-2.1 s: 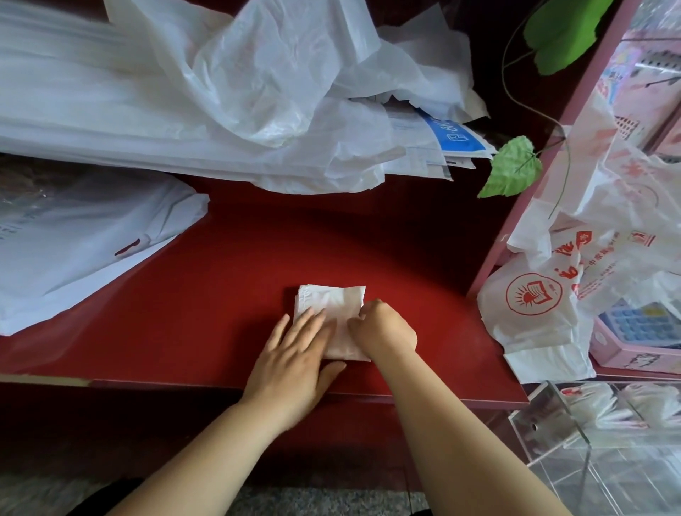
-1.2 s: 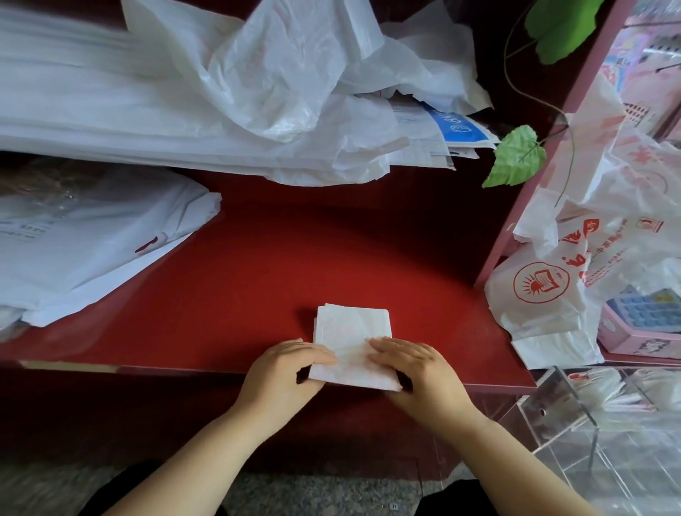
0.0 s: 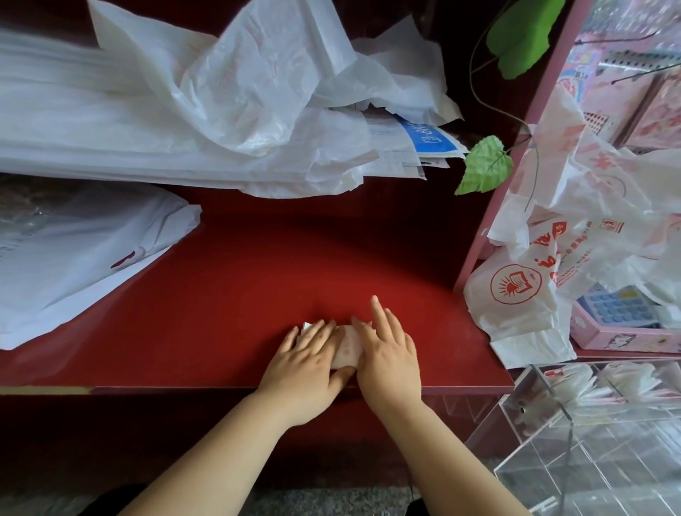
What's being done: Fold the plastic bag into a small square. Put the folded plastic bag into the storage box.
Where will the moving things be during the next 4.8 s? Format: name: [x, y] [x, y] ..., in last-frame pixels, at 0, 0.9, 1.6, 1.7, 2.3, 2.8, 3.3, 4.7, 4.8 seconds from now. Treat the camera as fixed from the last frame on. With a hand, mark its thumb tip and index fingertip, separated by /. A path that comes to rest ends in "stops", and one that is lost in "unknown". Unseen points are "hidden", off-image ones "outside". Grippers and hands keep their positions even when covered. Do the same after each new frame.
small folded white plastic bag: [338, 346] [380, 401] [659, 346] [660, 346] outside outside hidden hidden hidden
white plastic bag with red logo and lettering: [527, 282] [527, 282] [527, 282] [527, 282] [527, 282] [527, 282] [527, 282] [404, 312] [360, 316]
left hand: [351, 357]/[342, 311] [370, 392]/[392, 391] [646, 319]/[631, 307] [650, 318]/[634, 305] outside outside [576, 366]/[561, 366] [325, 309]/[325, 315] [277, 299]/[276, 310]
right hand: [366, 341]/[354, 316] [404, 418]/[398, 420] outside outside/[674, 347] outside outside outside [485, 308]/[474, 314] [459, 308]/[453, 318]

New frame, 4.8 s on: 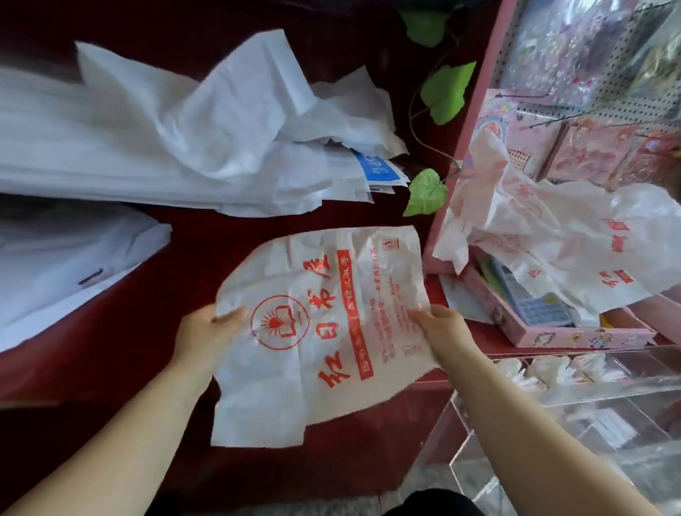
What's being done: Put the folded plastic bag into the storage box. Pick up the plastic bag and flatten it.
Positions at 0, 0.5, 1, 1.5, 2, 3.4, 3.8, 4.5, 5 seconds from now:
white plastic bag with red logo and lettering: [325, 325] [305, 324] [276, 319] [266, 318] [278, 319] [297, 335] [292, 339] [248, 347] [259, 335]
left hand: [247, 308]/[246, 318] [273, 329]/[262, 289] [261, 445]/[271, 369] [246, 383]/[269, 370] [193, 297]/[183, 279] [198, 435]/[245, 390] [232, 400]/[229, 402] [164, 317]/[153, 317] [188, 321]/[170, 315]
right hand: [409, 313]/[404, 322] [380, 316]/[378, 319] [302, 379]/[305, 363] [322, 429]/[322, 344] [299, 406]/[307, 373] [376, 312]/[377, 316] [361, 325]/[363, 332] [292, 295]/[290, 296] [297, 366]/[300, 345]

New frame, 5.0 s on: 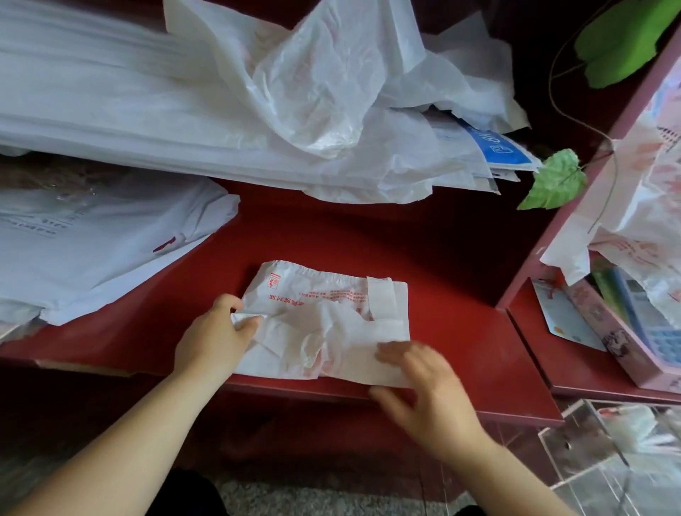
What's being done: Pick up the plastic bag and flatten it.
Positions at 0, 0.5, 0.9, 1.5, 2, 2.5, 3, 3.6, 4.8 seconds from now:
white plastic bag with red logo and lettering: [325, 328] [342, 335] [351, 342] [366, 334] [372, 334] [375, 336] [385, 364] [384, 345] [377, 347]
left hand: [255, 306]/[237, 297] [231, 317]/[233, 325] [290, 373]/[279, 374] [312, 397]/[321, 327] [328, 340]/[321, 300] [324, 389]/[327, 311] [286, 417]/[317, 364] [299, 326]/[296, 337] [343, 327]/[324, 292]
right hand: [373, 378]/[375, 352] [403, 396]/[398, 394] [417, 394]/[413, 396] [434, 410]/[432, 392] [443, 375]/[432, 372] [417, 387]/[437, 349] [461, 427]/[461, 388] [479, 348]/[472, 366] [462, 326]/[459, 337]

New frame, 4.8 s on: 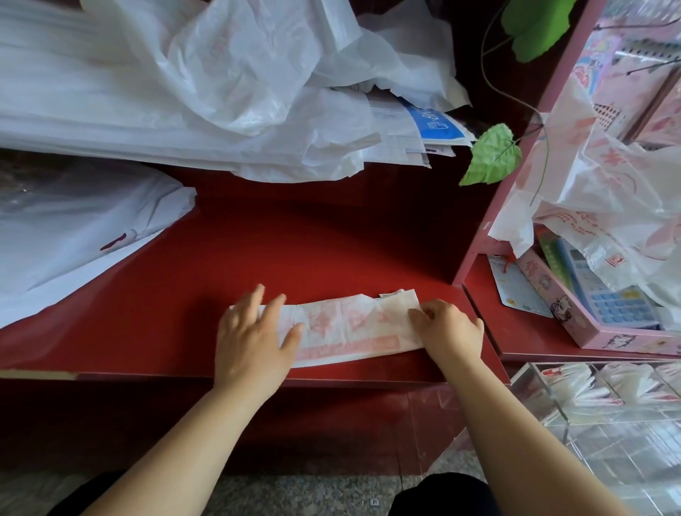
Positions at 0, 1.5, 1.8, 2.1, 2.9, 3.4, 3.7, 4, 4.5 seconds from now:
white plastic bag with red logo and lettering: [335, 330] [327, 333] [334, 330] [310, 330] [321, 341] [325, 306] [314, 314] [312, 318] [301, 318]
left hand: [298, 312]/[279, 279] [269, 321]/[263, 285] [290, 349]/[287, 298] [243, 391]/[269, 353] [314, 413]/[320, 332] [294, 336]/[290, 334] [291, 330]/[283, 318] [291, 319]/[274, 287] [307, 331]/[310, 312]
right hand: [418, 303]/[416, 315] [365, 310]/[377, 280] [394, 336]/[404, 338] [370, 310]/[363, 284] [344, 377]/[332, 368] [345, 306]/[368, 329] [331, 306]/[342, 319] [325, 307]/[336, 317] [313, 298]/[327, 312]

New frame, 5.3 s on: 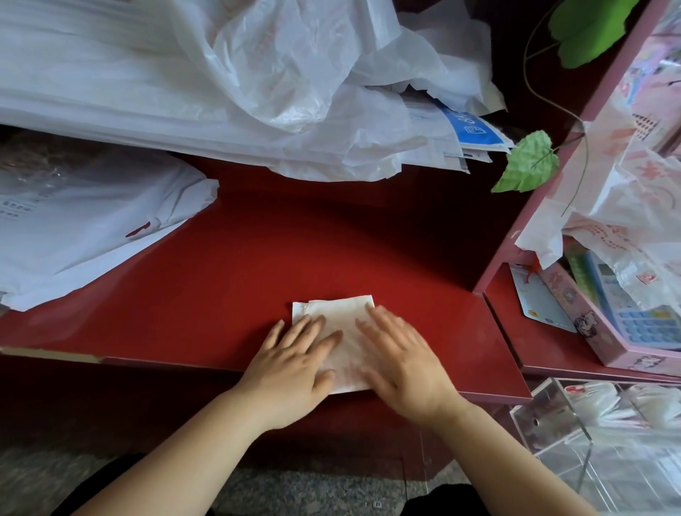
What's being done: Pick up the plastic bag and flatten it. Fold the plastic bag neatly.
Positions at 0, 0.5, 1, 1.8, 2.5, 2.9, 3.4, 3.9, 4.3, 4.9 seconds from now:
white plastic bag with red logo and lettering: [338, 343] [352, 365] [349, 339] [367, 350] [361, 371] [385, 405] [622, 388] outside outside outside
left hand: [329, 371]/[346, 314] [322, 396]/[340, 363] [325, 330]/[307, 333] [365, 375]/[363, 304] [333, 426]/[346, 351] [363, 396]/[396, 405] [592, 374]/[604, 386] outside outside [595, 380]/[581, 381]
right hand: [356, 346]/[359, 321] [380, 405]/[368, 358] [377, 336]/[381, 345] [393, 357]/[380, 342] [382, 391]/[368, 369] [426, 422]/[401, 413] outside outside outside outside

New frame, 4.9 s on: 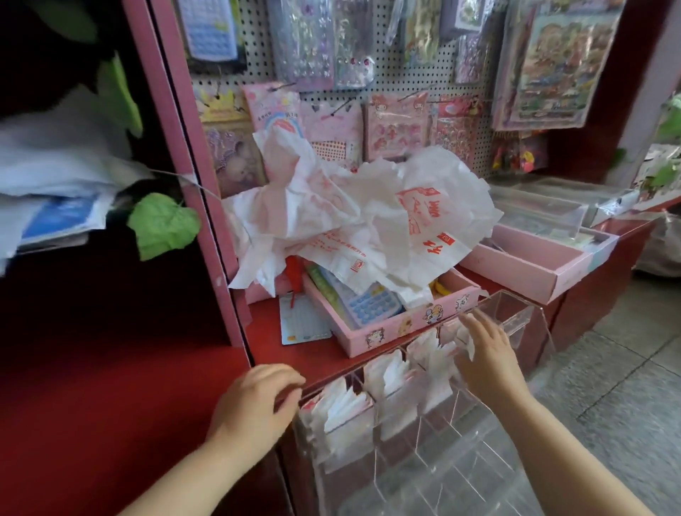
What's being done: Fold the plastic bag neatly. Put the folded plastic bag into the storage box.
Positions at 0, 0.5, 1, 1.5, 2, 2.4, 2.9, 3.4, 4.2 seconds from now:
white plastic bag with faint red print: [300, 194] [300, 194] [283, 241] [194, 422] outside outside outside outside outside
left hand: [304, 390]/[309, 393] [155, 437]/[191, 363] [151, 370]/[170, 375] [115, 450]/[113, 408] outside outside outside outside outside
right hand: [460, 345]/[458, 304] [318, 231]/[313, 200] [306, 273]/[296, 273] [156, 493]/[143, 505] [93, 489]/[62, 505] [37, 496]/[40, 490] outside/[27, 512] outside/[69, 452] outside

